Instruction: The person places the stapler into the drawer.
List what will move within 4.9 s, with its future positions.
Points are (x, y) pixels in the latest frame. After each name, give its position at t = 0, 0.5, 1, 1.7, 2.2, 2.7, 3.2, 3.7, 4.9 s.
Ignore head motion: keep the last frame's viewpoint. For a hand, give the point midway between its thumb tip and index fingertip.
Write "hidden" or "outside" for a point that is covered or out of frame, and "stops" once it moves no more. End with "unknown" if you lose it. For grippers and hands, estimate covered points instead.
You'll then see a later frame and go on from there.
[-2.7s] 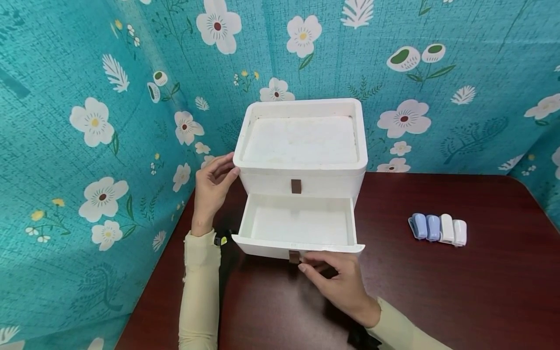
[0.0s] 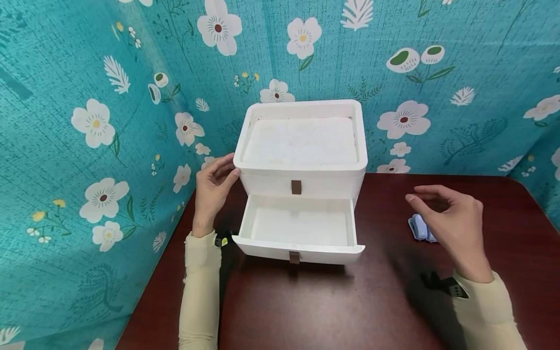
small blue stapler: (417, 227) (417, 227) (417, 227) (417, 227) (410, 228) (403, 228) (404, 227) (404, 219) (380, 202)
right hand: (417, 192) (423, 193) (426, 199) (426, 212) (417, 219) (410, 224) (412, 222) (412, 214) (385, 197)

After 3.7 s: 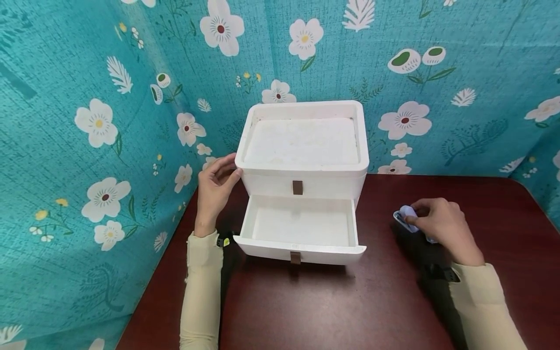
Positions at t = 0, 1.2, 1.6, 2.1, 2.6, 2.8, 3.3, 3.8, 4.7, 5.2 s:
small blue stapler: (406, 219) (382, 202) (365, 198) (341, 196) (313, 197) (301, 199) (281, 207) (272, 213) (266, 221) (269, 229)
right hand: (413, 215) (386, 197) (370, 197) (342, 194) (315, 198) (304, 199) (283, 208) (276, 214) (273, 222) (281, 224)

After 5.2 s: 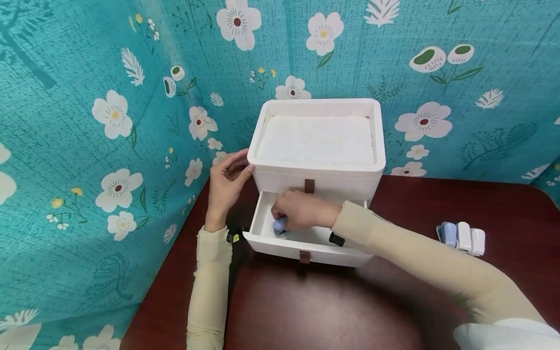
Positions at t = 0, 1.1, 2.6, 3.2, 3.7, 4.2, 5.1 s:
right hand: (292, 222) (282, 230) (300, 207) (331, 202) (361, 199) (394, 195) (438, 207)

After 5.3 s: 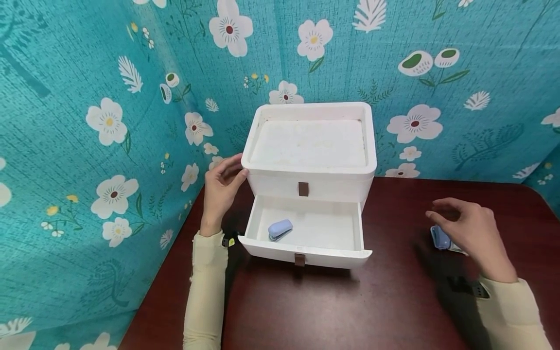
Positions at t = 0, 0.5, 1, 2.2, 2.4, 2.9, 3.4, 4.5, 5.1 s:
small blue stapler: (440, 237) (440, 237) (440, 237) (426, 237) (426, 235) (421, 224) (413, 209) (372, 198) (328, 198)
right hand: (436, 209) (445, 213) (450, 220) (432, 229) (433, 228) (427, 217) (417, 205) (374, 194) (329, 200)

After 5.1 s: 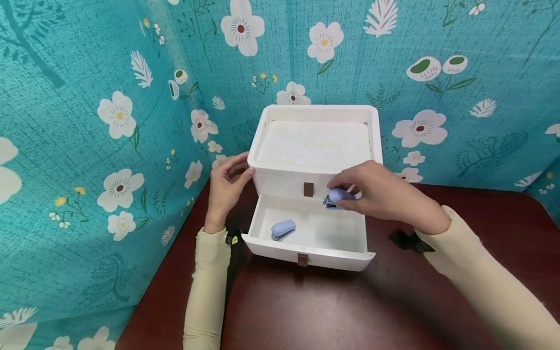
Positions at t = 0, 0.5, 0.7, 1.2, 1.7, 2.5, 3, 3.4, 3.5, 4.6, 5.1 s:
small blue stapler: (338, 198) (316, 206) (311, 209) (304, 212) (303, 217) (301, 233) (301, 235) (307, 236) stops
right hand: (337, 201) (315, 209) (311, 211) (305, 213) (306, 221) (307, 236) (308, 240) (305, 238) (303, 237) (299, 219) (316, 218)

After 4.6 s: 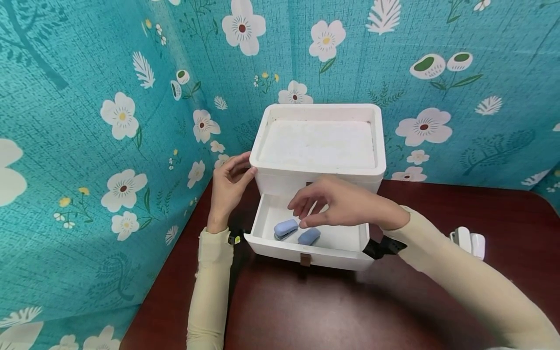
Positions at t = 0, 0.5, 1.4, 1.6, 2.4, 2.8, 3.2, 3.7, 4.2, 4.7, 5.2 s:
white drawer with brown pull tab: (310, 234) (310, 234) (310, 234) (310, 234) (310, 234) (311, 233) (311, 233) (311, 233) (311, 227) (311, 220) (313, 211)
right hand: (301, 219) (318, 218) (324, 267) (322, 271) (312, 272) (311, 271) (311, 269) (311, 268) (312, 260) (312, 252) (315, 237)

